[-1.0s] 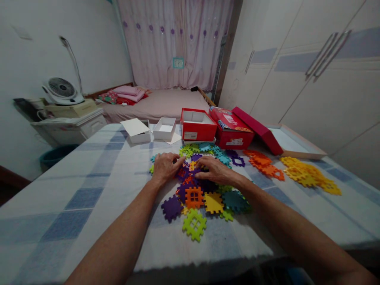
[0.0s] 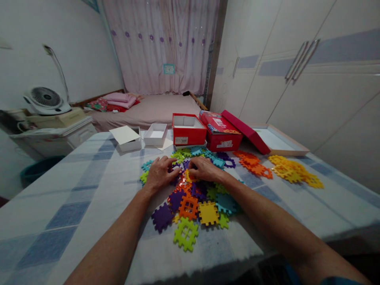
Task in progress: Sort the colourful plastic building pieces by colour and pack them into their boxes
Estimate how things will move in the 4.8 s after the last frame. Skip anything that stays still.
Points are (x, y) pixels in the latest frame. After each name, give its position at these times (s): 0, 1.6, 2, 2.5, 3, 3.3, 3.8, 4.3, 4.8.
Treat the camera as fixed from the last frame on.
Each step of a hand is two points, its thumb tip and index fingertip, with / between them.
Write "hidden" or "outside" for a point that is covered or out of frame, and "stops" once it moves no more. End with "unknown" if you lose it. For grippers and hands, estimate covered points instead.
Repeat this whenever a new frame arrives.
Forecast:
left hand: (180, 168)/(178, 162) (180, 169)/(177, 163) (171, 164)/(172, 159) (173, 164)/(174, 162) (177, 167)/(179, 163) (173, 161)/(177, 161) (158, 151)/(164, 154) (156, 152)/(163, 154) (155, 153)/(162, 154)

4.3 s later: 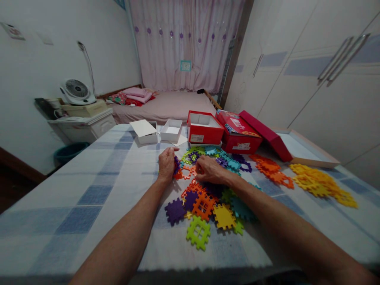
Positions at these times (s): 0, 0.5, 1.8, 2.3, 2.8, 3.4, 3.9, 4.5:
stack of orange building pieces: (188, 173) (187, 171) (189, 159) (189, 168) (192, 174) (193, 178) (222, 157) (269, 166)
left hand: (173, 147)/(179, 150) (172, 147)/(178, 149) (169, 148)/(175, 150) (169, 150)/(174, 149) (168, 147)/(174, 149) (178, 144)/(184, 150) (184, 146)/(190, 150) (180, 148)/(184, 153)
right hand: (196, 176)/(197, 169) (195, 170)/(193, 165) (192, 161)/(188, 161) (191, 168)/(188, 168) (190, 175)/(185, 175) (191, 175)/(189, 176) (221, 154)/(221, 153) (275, 159)/(272, 155)

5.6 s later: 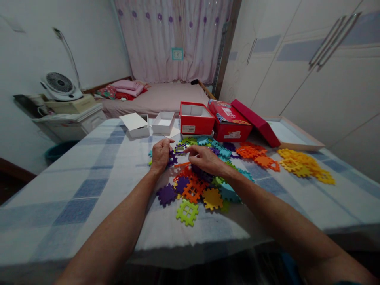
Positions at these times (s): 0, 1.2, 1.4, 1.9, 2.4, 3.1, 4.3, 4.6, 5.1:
solid yellow square piece: (213, 199) (197, 212) (189, 218) (186, 198) (190, 199) (208, 160) (221, 159) (278, 155) (305, 167)
lime green window piece: (187, 212) (186, 212) (181, 213) (183, 206) (185, 199) (202, 161) (222, 154) (285, 150) (308, 159)
solid purple square piece: (166, 195) (167, 197) hidden hidden hidden hidden hidden hidden (158, 199)
left hand: (168, 139)/(175, 144) (177, 172)/(175, 161) (176, 185)/(175, 179) (180, 188)/(181, 175) (177, 196)/(179, 184) (177, 196)/(176, 173) (210, 149)/(215, 157) (219, 162)/(212, 164) (229, 169)/(227, 171)
right hand: (190, 159)/(184, 153) (196, 223)/(191, 207) (184, 232)/(188, 209) (192, 204)/(184, 196) (197, 207)/(187, 195) (207, 164)/(206, 163) (224, 157)/(222, 152) (285, 151)/(283, 150) (302, 155)/(301, 166)

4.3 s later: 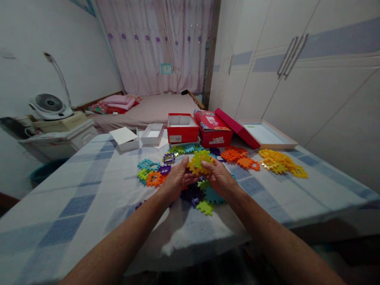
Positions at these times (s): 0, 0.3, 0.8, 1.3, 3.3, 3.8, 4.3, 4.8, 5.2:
solid yellow square piece: (199, 165) (250, 157) (275, 165) (224, 182) hidden hidden hidden hidden hidden
lime green window piece: (201, 160) (257, 152) (278, 157) (209, 169) (175, 156) (145, 153) (144, 162) stops
orange window piece: (175, 183) (175, 183) (175, 183) (175, 183) (175, 183) (175, 183) (172, 176) (166, 176) (162, 179)
left hand: (189, 157)/(196, 163) (197, 167)/(194, 170) (209, 173)/(209, 175) (206, 168)/(201, 159) (175, 150)/(170, 157) (143, 149)/(144, 153) (140, 153)/(142, 153) (146, 151)/(150, 152) (146, 151)/(149, 152)
right hand: (201, 163)/(201, 158) (254, 153)/(255, 152) (271, 154)/(272, 164) (213, 170)/(217, 175) unknown

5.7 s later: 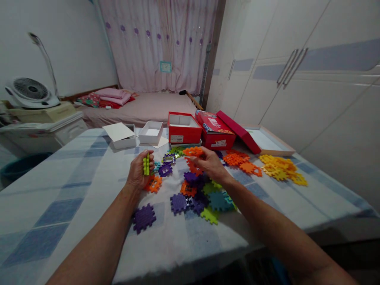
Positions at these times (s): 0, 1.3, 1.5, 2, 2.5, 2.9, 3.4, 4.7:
lime green window piece: (146, 165) (136, 164) (136, 164) (136, 162) (141, 162) (142, 163) (143, 164) (244, 174)
orange window piece: (194, 155) (233, 159) (233, 159) (233, 159) hidden hidden hidden hidden
orange frame piece: (154, 184) (154, 184) (154, 184) (153, 184) (236, 154) (237, 159) (237, 159) hidden
orange building piece: (188, 188) (181, 186) (175, 170) (156, 181) (237, 151) hidden hidden hidden
lime green openwork piece: hidden hidden hidden hidden (217, 179) (217, 179) (216, 175) (242, 174)
left hand: (150, 151)/(151, 153) (142, 148)/(143, 151) (140, 149)/(142, 151) (136, 148)/(138, 150) (142, 152)/(144, 151) (142, 151)/(144, 151) (143, 150)/(147, 151) (173, 149)/(177, 148)
right hand: (191, 159)/(192, 157) (186, 191)/(179, 182) (173, 180)/(173, 169) (150, 193)/(155, 182) (234, 153)/(238, 147) (241, 152)/(244, 151) (220, 179)/(214, 171) (246, 175)/(244, 168)

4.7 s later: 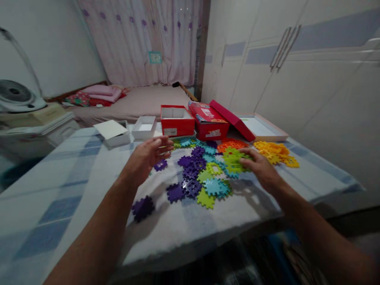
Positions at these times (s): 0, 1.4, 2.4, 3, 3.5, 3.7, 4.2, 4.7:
lime green window piece: (234, 160) (263, 176) stops
solid turquoise square piece: (215, 187) (215, 187) (215, 187) (208, 191) (201, 168) (171, 175) stops
lime green openwork piece: (234, 161) (263, 176) stops
lime green building piece: hidden (157, 160) (171, 153) (176, 163) (167, 154) (161, 152) (172, 162) (172, 163)
lime green square piece: hidden hidden hidden hidden hidden (227, 186) (226, 183) (206, 195)
left hand: (163, 141)/(167, 140) (161, 162)/(158, 160) (169, 156)/(169, 155) (177, 165)/(175, 162) (166, 159)/(166, 154) (160, 156)/(160, 151) (174, 166)/(172, 158) (174, 166)/(173, 159)
right hand: (237, 161)/(235, 154) (224, 177)/(220, 167) (201, 186)/(202, 163) (214, 202)/(207, 189) (205, 170)/(203, 171) (193, 176)/(192, 168) (225, 190)/(223, 184) (203, 204)/(204, 194)

